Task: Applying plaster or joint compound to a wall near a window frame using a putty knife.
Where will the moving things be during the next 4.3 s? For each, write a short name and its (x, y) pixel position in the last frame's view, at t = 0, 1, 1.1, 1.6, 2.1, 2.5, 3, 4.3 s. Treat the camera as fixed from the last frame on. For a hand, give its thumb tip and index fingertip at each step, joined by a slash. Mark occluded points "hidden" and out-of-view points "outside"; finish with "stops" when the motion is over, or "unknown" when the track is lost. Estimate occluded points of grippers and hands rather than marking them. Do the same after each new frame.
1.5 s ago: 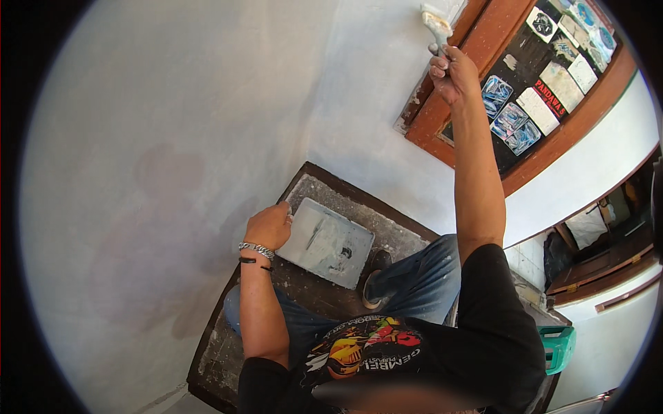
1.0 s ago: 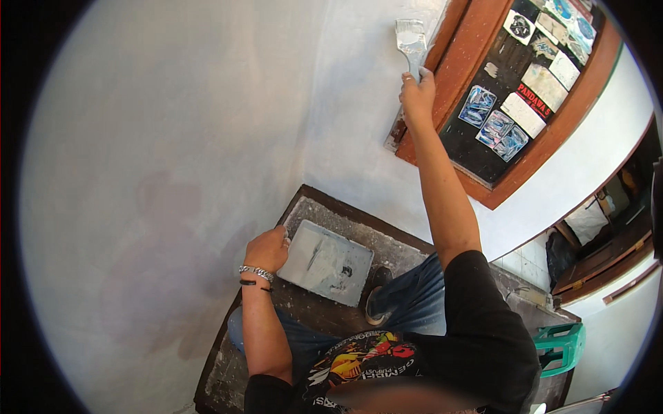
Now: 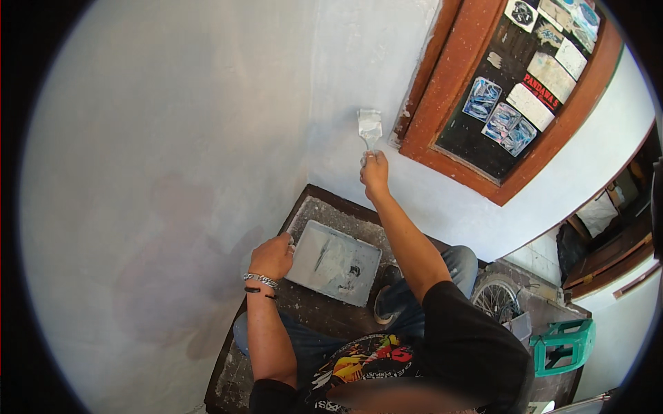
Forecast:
flat paintbrush with gray handle: (370, 136) (361, 107) (354, 69) (351, 56) (405, 7) (399, 24) (417, 38) outside
left hand: (290, 246)/(287, 242) (293, 246)/(289, 243) (293, 246)/(289, 242) (294, 244)/(291, 240) (294, 243)/(291, 239) (293, 245)/(289, 241) (296, 244)/(292, 240) (304, 237)/(301, 234)
right hand: (371, 144)/(368, 148) (362, 116)/(359, 122) (355, 88)/(352, 95) (354, 77)/(351, 84) (398, 29)/(395, 37) (397, 43)/(391, 51) (407, 56)/(398, 61) outside

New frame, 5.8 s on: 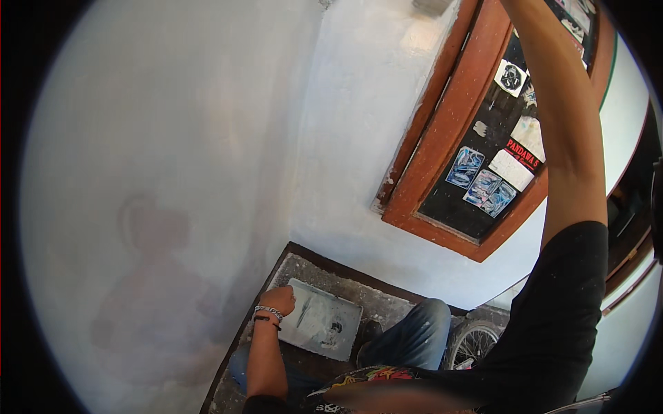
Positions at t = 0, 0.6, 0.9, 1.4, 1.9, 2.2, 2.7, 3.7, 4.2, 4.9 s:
flat paintbrush with gray handle: (433, 5) outside outside (435, 44) (425, 76) (428, 55) (411, 108) (408, 111) (395, 114) (371, 184)
left hand: (294, 297)/(289, 294) (299, 294)/(294, 293) (295, 293)/(290, 291) (301, 285)/(298, 282) outside/(97, 397) unknown
right hand: outside outside outside (458, 26)/(457, 22) (448, 55)/(449, 53) (458, 44)/(458, 43) (432, 89)/(432, 88) (419, 98)/(424, 97) (414, 105)/(418, 104) (360, 208)/(361, 207)

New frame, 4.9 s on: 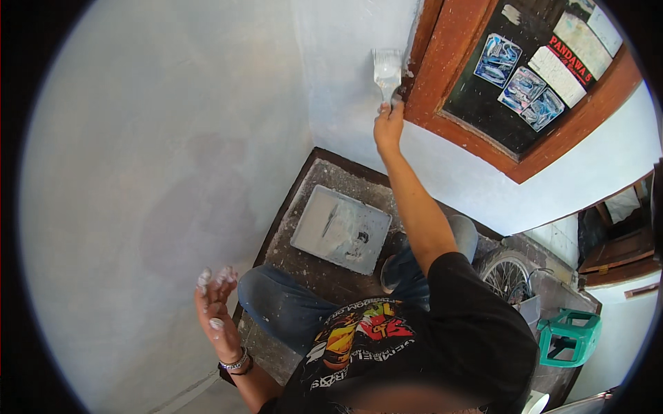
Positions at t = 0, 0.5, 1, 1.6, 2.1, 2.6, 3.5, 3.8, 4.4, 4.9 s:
flat paintbrush with gray handle: (387, 82) (370, 141) (373, 101) (354, 230) (335, 252) (375, 147) (370, 136) (362, 131) (381, 100) (375, 130)
left hand: (213, 328)/(199, 274) (250, 309)/(233, 279) (249, 306)/(231, 276) (250, 320)/(242, 293) (249, 321)/(240, 294) (244, 315)/(233, 286) (240, 315)/(226, 287) stops
right hand: (377, 107)/(379, 107) (367, 146)/(363, 151) (372, 127)/(371, 128) (354, 244)/(355, 233) (346, 260)/(340, 250) (376, 176)/(382, 163) (369, 156)/(370, 148) (365, 144)/(360, 143) (371, 119)/(378, 116) (367, 145)/(367, 149)

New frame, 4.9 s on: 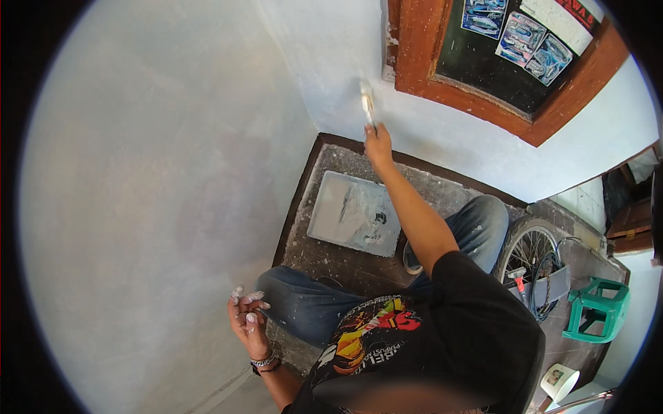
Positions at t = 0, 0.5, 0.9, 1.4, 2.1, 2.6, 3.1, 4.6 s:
flat paintbrush with gray handle: (369, 108) (359, 86) (364, 101) (338, 151) (358, 178) (377, 129) (329, 103) (416, 195)
left hand: (250, 317)/(235, 291) (250, 318)/(237, 293) (251, 314)/(238, 290) (268, 305)/(254, 281) (312, 230)/(303, 216) (327, 224)/(321, 203) (342, 230)/(333, 223) (392, 141)/(387, 129)
right hand: (363, 125)/(365, 130) (363, 89)/(356, 92) (363, 100)/(355, 105) (347, 162)/(344, 166) (362, 188)/(363, 191) (376, 144)/(377, 147) (330, 124)/(334, 122) (406, 208)/(406, 209)

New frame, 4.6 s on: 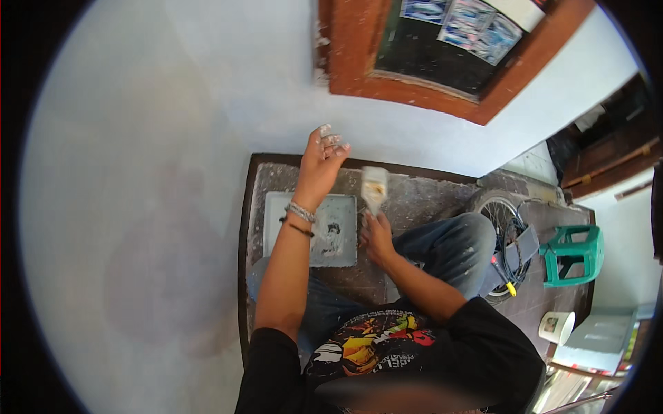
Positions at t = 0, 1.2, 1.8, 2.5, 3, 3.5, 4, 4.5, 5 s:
flat paintbrush with gray handle: (374, 196) (502, 153) (514, 133) (540, 110) (498, 127) (502, 134) (499, 136) (517, 138) (519, 131)
wooden window sash with stickers: (456, 31) (462, 42) (462, 31) (447, 53) (440, 48) (433, 48) (432, 52) (461, 27) (461, 27)
left hand: (345, 144)/(337, 132) (385, 82)/(381, 93) (339, 68)/(312, 68) (368, 59)/(339, 36) (348, 66)/(323, 46) (345, 50)/(312, 44) (347, 47)/(315, 27) (271, 65)/(231, 57) (253, 84)/(217, 73)
right hand: (366, 211)/(366, 211) (486, 173)/(485, 165) (501, 116)/(494, 118) (519, 88)/(511, 87) (478, 110)/(478, 113) (473, 112)/(481, 117) (475, 115)/(484, 117) (489, 118)/(497, 119) (499, 116)/(495, 123)

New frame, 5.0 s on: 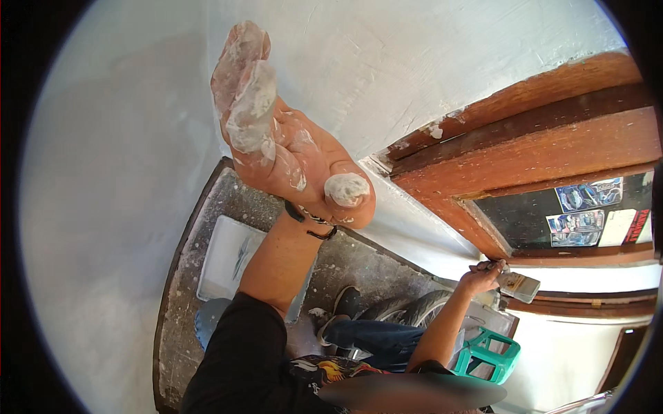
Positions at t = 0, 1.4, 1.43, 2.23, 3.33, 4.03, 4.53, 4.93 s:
flat paintbrush with gray handle: (513, 284) (350, 256) (334, 254) (340, 321) (330, 325) (329, 322) (326, 325) (324, 339)
left hand: (307, 181)/(227, 116) (305, 278)/(307, 230) (268, 292)/(245, 236) (357, 192)/(362, 152) (301, 284)/(316, 267) (305, 274)/(314, 257) (375, 213)/(386, 180) (422, 242)/(428, 209)
right hand: (504, 260)/(496, 262) (351, 268)/(358, 259) (334, 269)/(341, 259) (355, 333)/(358, 323) (345, 336)/(346, 327) (342, 332)/(344, 323) (345, 337)/(345, 328) (346, 347)/(343, 343)

